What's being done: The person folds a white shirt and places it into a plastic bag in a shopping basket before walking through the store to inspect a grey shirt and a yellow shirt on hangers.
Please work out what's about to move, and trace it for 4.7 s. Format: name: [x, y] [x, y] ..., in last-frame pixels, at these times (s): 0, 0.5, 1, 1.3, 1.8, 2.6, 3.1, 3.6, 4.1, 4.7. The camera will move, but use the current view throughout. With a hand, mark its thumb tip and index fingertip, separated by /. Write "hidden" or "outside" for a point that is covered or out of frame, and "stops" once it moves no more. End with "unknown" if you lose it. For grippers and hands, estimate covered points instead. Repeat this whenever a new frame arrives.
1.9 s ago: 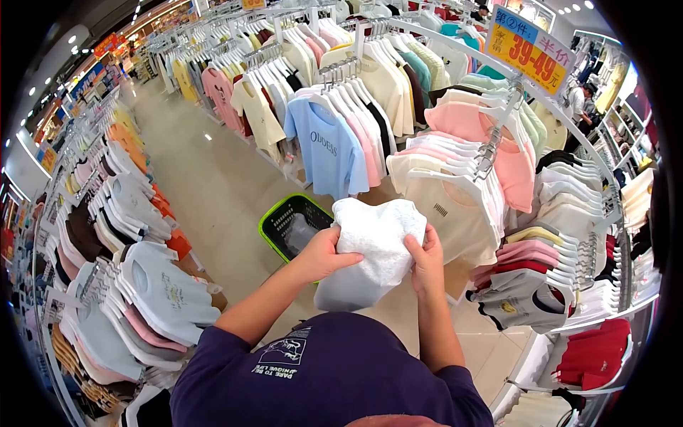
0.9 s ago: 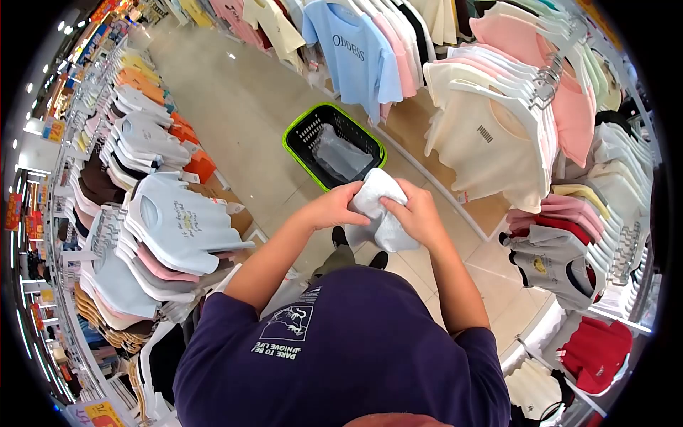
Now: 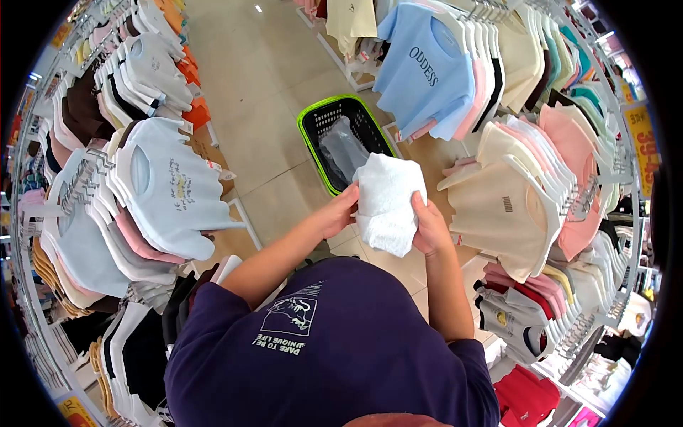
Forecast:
white shirt: [388, 203] [377, 180] [376, 171] [358, 170] [369, 178] [373, 192] [366, 203] [365, 201] [402, 147] [370, 129]
clear plastic bag: [344, 147] [344, 147] [344, 147] [344, 147] [344, 147] [344, 147] [344, 147] [347, 136] [350, 105] [340, 90]
left hand: [356, 185]/[372, 184] [366, 183]/[368, 161] [367, 168]/[375, 146] [350, 170]/[349, 156] [350, 170]/[340, 161] [347, 162]/[345, 155] [348, 152]/[353, 148] [354, 146]/[354, 144] [341, 76]/[337, 81] [348, 67]/[340, 75]
right hand: [418, 191]/[395, 188] [416, 178]/[396, 176] [390, 158]/[378, 141] [399, 164]/[372, 164] [378, 176]/[376, 169] [385, 188]/[384, 186] [376, 199]/[372, 203] [376, 198]/[372, 201] [410, 144]/[409, 136] [383, 130]/[378, 120]

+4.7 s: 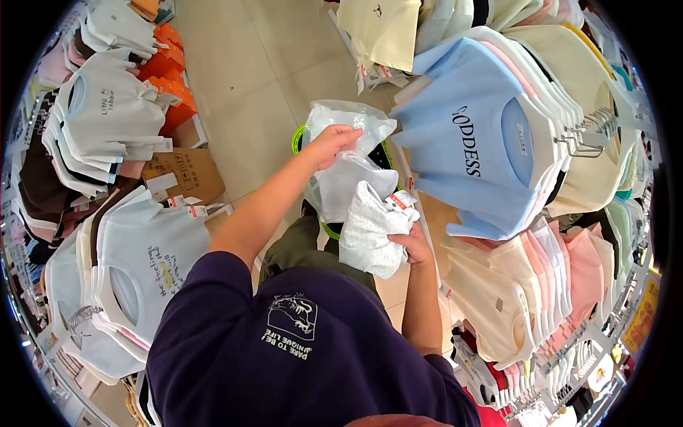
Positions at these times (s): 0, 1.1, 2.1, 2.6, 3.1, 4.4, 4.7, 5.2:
white shirt: [376, 230] [373, 233] [398, 230] [392, 204] [378, 170] [356, 191] [344, 187] [364, 177]
clear plastic bag: [346, 158] [373, 167] [383, 164] [354, 164] [356, 165] [364, 187] [353, 179] [363, 186]
left hand: [360, 130]/[348, 143] [355, 164]/[354, 147] [342, 197]/[362, 181] [362, 244]/[396, 232] [373, 258]/[407, 247] [360, 221]/[369, 194] [373, 216]/[379, 191] [379, 241]/[389, 214]
right hand: [390, 239]/[388, 213] [390, 239]/[382, 215] [417, 237]/[414, 218] [408, 217]/[407, 201] [397, 183]/[385, 176] [396, 210]/[409, 192] [378, 188]/[384, 176] [381, 193]/[378, 181]

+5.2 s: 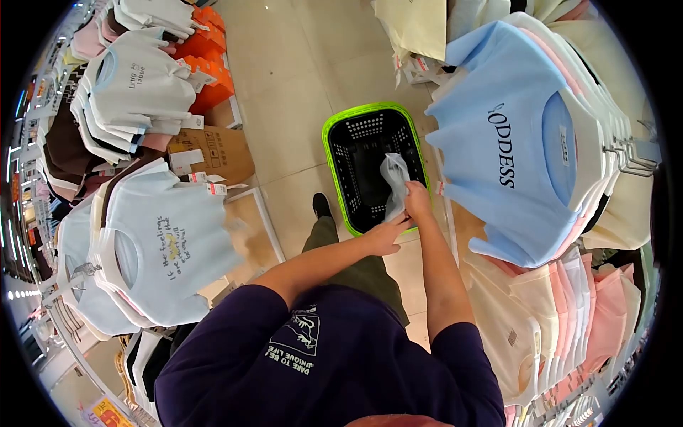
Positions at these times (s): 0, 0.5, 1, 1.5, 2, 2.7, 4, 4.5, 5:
white shirt: [394, 176] [369, 172] [369, 172] [369, 172] hidden hidden hidden hidden hidden
clear plastic bag: [395, 186] [382, 166] [382, 166] [382, 166] [382, 166] hidden hidden hidden hidden
left hand: [396, 246]/[411, 218] [288, 239]/[291, 215] [258, 228]/[258, 208] [264, 192]/[267, 174] [242, 104]/[246, 95] [219, 52]/[224, 48] outside outside outside
right hand: [407, 194]/[406, 182] [388, 221]/[396, 208] [337, 211]/[348, 195] [356, 206]/[366, 201] [357, 133]/[364, 133] [309, 36]/[319, 42] outside outside outside

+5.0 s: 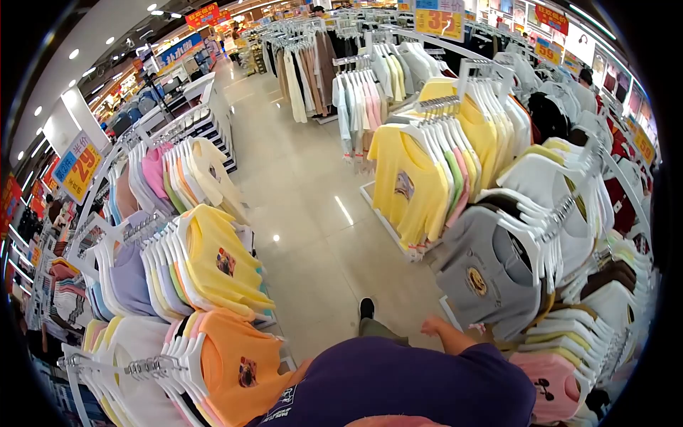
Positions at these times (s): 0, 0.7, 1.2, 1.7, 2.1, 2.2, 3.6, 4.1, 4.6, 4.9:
yellow Happy Lamb T-shirt on hanger: [396, 75] [396, 75] [396, 75] [396, 75] [396, 75] [396, 75] [398, 61] [397, 63] [397, 61] [384, 56]
left hand: [322, 361]/[317, 363] [302, 269]/[297, 277] [274, 231]/[269, 237] [276, 180]/[274, 184] [286, 164]/[284, 168] [285, 160]/[283, 164] [292, 141]/[290, 145] [291, 139]/[289, 143] [297, 144]/[294, 146] [310, 142]/[309, 144]
right hand: [418, 332]/[423, 332] [381, 239]/[384, 239] [374, 226]/[378, 231] [366, 130]/[365, 135] [385, 70]/[387, 69] [388, 68]/[390, 66] [390, 60]/[395, 60] [397, 52]/[404, 52] [385, 39]/[393, 42] [366, 31]/[376, 33]

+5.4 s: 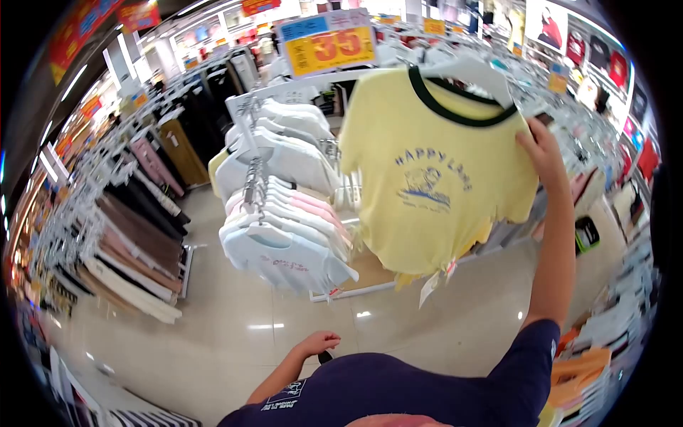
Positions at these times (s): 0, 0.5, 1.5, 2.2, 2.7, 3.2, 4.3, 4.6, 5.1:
yellow Happy Lamb T-shirt on hanger: [432, 171] [419, 220] [362, 247] [354, 248] [365, 251] [367, 258] [375, 254] [390, 257] [371, 261]
left hand: [338, 341]/[339, 340] [323, 231]/[312, 194] [295, 213]/[293, 196] [301, 203]/[297, 185] [278, 248]/[281, 229] [253, 247]/[259, 248] [247, 246]/[250, 243] [249, 234]/[253, 221] [310, 228]/[309, 205]
right hand: [519, 134]/[515, 129] [504, 191]/[499, 178] [439, 230]/[444, 211] [426, 218]/[425, 196] [449, 224]/[450, 204] [466, 235]/[470, 217] [485, 245]/[489, 228] [478, 248]/[481, 228] [456, 245]/[459, 225]

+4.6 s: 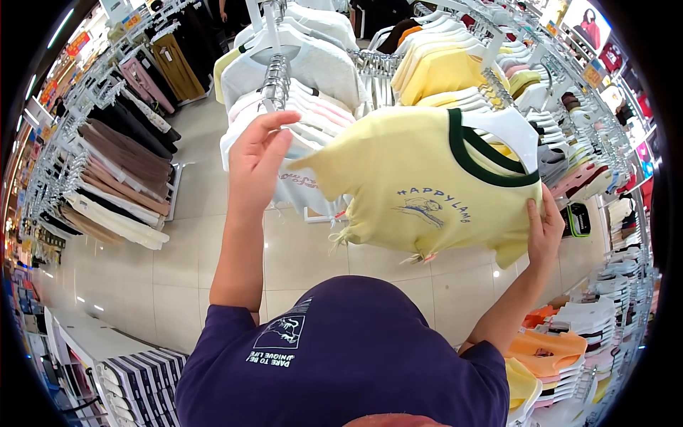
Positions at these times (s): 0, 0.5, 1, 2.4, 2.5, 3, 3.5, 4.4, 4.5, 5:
yellow Happy Lamb T-shirt on hanger: [427, 187] [427, 191] [419, 173] [420, 182] [417, 180] [412, 185] [413, 184] [422, 172] stops
left hand: [290, 135]/[298, 118] [382, 136]/[384, 107] [353, 101]/[351, 75] [352, 114]/[353, 92] [352, 114]/[353, 91] [351, 116]/[350, 93] [347, 117]/[346, 86] [330, 134]/[340, 115] [330, 135]/[340, 114] [334, 133]/[342, 119]
right hand: [531, 201]/[535, 182] [522, 193]/[528, 173] [460, 247]/[459, 213] [458, 200]/[442, 207] [452, 205]/[439, 211] [511, 196]/[521, 180] [509, 177]/[517, 158] [520, 174]/[525, 160] stops

